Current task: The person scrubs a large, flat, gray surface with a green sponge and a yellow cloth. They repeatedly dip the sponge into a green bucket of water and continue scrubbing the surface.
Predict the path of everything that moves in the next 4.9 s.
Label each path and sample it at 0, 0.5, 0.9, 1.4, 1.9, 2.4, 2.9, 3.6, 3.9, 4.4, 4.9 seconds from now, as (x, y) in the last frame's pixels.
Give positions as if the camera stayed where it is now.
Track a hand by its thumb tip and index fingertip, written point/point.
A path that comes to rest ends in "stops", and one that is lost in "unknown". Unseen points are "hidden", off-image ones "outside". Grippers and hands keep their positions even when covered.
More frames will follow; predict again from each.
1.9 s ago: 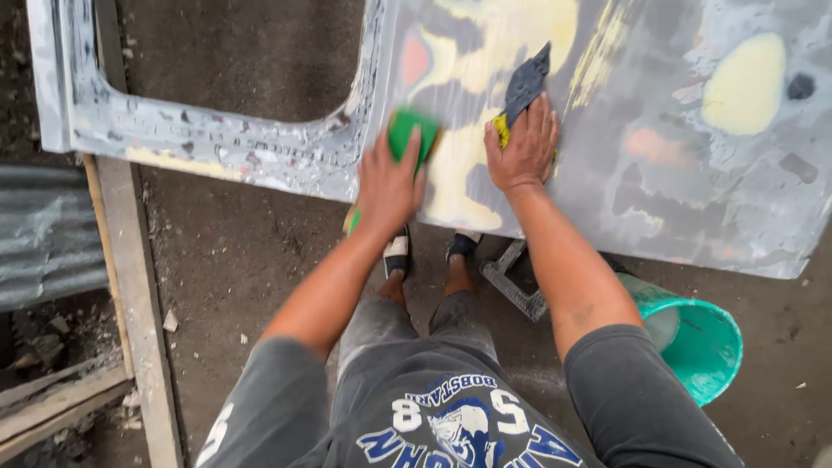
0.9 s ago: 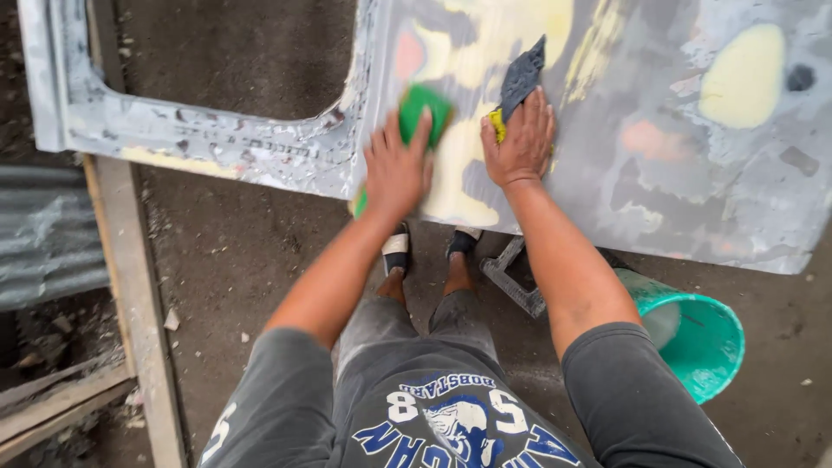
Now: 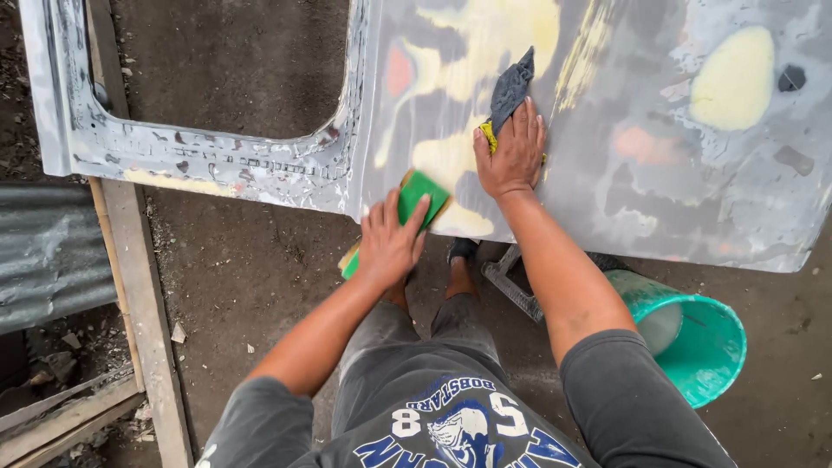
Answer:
green sanding block: (397, 224) (400, 205) (423, 74) (415, 148) (405, 191) (428, 61) (427, 81) (415, 76) (400, 202) (412, 74) (421, 139)
left hand: (421, 238)/(426, 197) (426, 216)/(427, 172) (449, 91)/(448, 36) (443, 159)/(446, 113) (430, 206)/(438, 161) (456, 75)/(454, 16) (455, 90)/(455, 36) (442, 86)/(442, 32) (428, 215)/(432, 172) (438, 95)/(436, 41) (449, 153)/(451, 104)

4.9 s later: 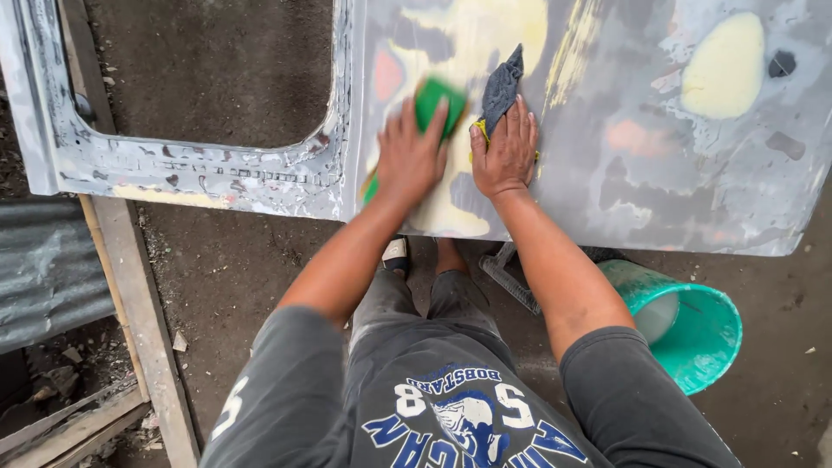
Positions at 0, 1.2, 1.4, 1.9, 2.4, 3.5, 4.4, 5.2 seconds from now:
green sanding block: (415, 139) (407, 181) (426, 71) (426, 152) (399, 234) (383, 161) (327, 171) (373, 175)
gray and yellow cloth: (499, 99) (507, 103) (507, 102) (508, 103) (500, 106) (558, 74) (544, 106) (544, 106)
left hand: (443, 152)/(443, 103) (434, 194)/(442, 150) (457, 88)/(458, 32) (453, 164)/(458, 115) (428, 241)/(436, 198) (401, 145)/(375, 99) (347, 158)/(334, 111) (388, 160)/(368, 119)
right hand: (475, 129)/(508, 105) (489, 123)/(518, 103) (489, 123)/(516, 104) (496, 124)/(520, 107) (488, 125)/(513, 104) (520, 77)/(550, 55) (406, 134)/(456, 85) (422, 271)/(426, 221)

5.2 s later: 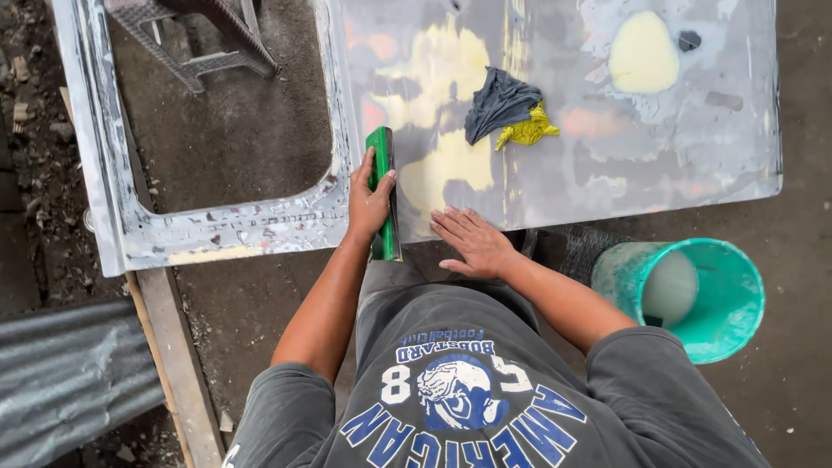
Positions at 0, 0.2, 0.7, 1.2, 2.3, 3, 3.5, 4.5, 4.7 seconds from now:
green sanding block: (383, 192) (390, 199) (384, 198) (386, 195) (387, 194) (355, 185) (346, 179) (344, 191) (399, 191)
gray and yellow cloth: (507, 110) (507, 110) (507, 110) (507, 110) (514, 92) (395, 162) (410, 121) (406, 218) (515, 214)
left hand: (393, 177)/(372, 149) (399, 180)/(375, 154) (397, 184)/(372, 154) (398, 182)/(372, 154) (400, 184)/(376, 153) (354, 163)/(338, 141) (338, 150)/(346, 137) (336, 167)/(344, 154) (397, 161)/(406, 150)
right hand: (441, 264)/(435, 221) (443, 253)/(431, 212) (428, 217)/(415, 175) (417, 146)/(410, 100) (491, 123)/(503, 89) (393, 201)/(376, 171) (389, 158)/(396, 120) (417, 228)/(409, 217) (525, 211)/(528, 211)

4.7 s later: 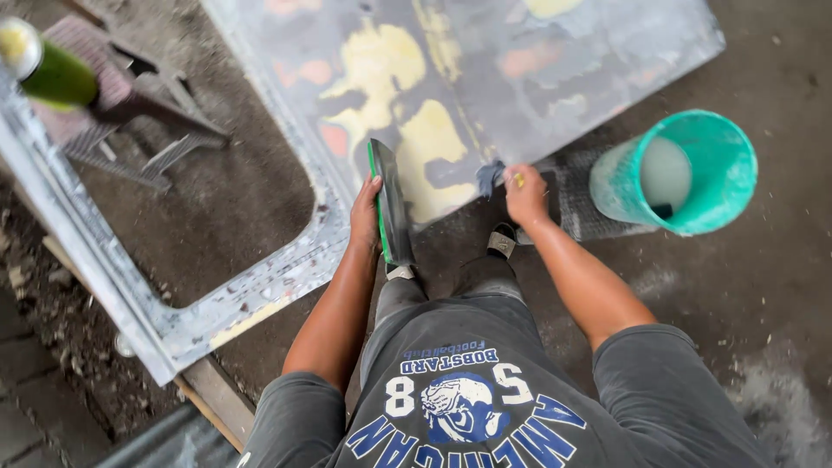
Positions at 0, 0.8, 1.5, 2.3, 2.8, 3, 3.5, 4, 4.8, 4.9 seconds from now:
green sanding block: (389, 203) (712, 189) (683, 148) (721, 193) (697, 197) (689, 199) (726, 176) (797, 177) (736, 182) (735, 175)
gray and yellow cloth: (499, 178) (810, 157) (745, 162) (697, 166) (614, 205) (691, 167) outside outside (798, 134) (801, 145)
left hand: (376, 178)/(379, 164) (730, 160)/(736, 167) (703, 124)/(695, 131) (691, 175)/(679, 169) (599, 200)/(597, 193) (672, 172)/(669, 170) (808, 176)/(798, 161) (827, 137)/(798, 138) (784, 136)/(759, 142) (779, 157)/(759, 156)
right hand: (507, 172)/(510, 170) (812, 134)/(802, 148) (719, 183)/(719, 182) (718, 194)/(707, 191) (698, 190)/(686, 198) (687, 194)/(677, 193) (752, 184)/(722, 172) outside/(787, 157) (754, 176)/(721, 175) (758, 173)/(727, 166)

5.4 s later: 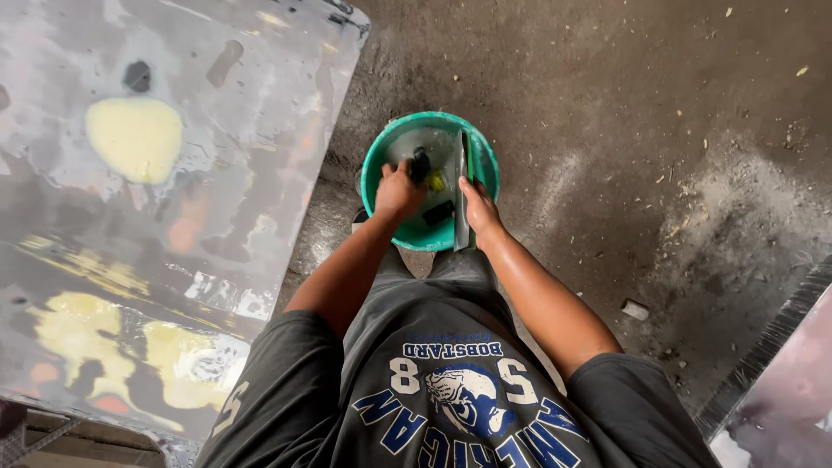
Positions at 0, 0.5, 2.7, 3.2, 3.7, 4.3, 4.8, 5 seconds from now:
green sanding block: (464, 189) (452, 186) (107, 367) (127, 318) (175, 287) (163, 317) stops
gray and yellow cloth: (422, 169) (406, 177) hidden (118, 387) (193, 363) (185, 415) (43, 338) outside
right hand: (464, 180)/(459, 178) (452, 173)/(448, 176) (48, 372)/(46, 350) (116, 336)/(111, 298) (180, 302)/(156, 270) (178, 330)/(143, 305) (180, 332)/(149, 306) (176, 328)/(150, 299)

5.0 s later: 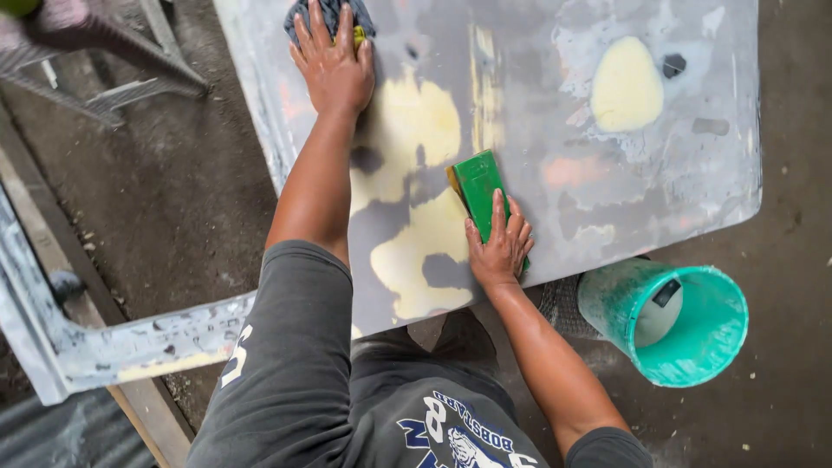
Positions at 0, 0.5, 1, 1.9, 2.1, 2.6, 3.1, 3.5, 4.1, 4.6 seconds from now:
green sanding block: (486, 208) (543, 166) (516, 147) (383, 179) (394, 218) (403, 171) (391, 205) (420, 283) (420, 277) (408, 231)
gray and yellow cloth: (333, 26) (488, 198) (309, 110) (318, 213) (322, 216) (316, 204) (317, 201) stops
left hand: (371, 43)/(352, 5) (490, 249)/(500, 218) (333, 142)/(315, 112) (341, 261)/(318, 236) (338, 258)/(316, 235) (341, 233)/(315, 210) (342, 237)/(319, 211) stops
right hand: (467, 222)/(499, 188) (518, 174)/(563, 150) (491, 159)/(530, 124) (373, 205)/(386, 161) (385, 243)/(400, 202) (392, 195)/(408, 151) (386, 230)/(395, 188) (411, 302)/(416, 262) (416, 299)/(420, 261) (402, 258)/(411, 215)

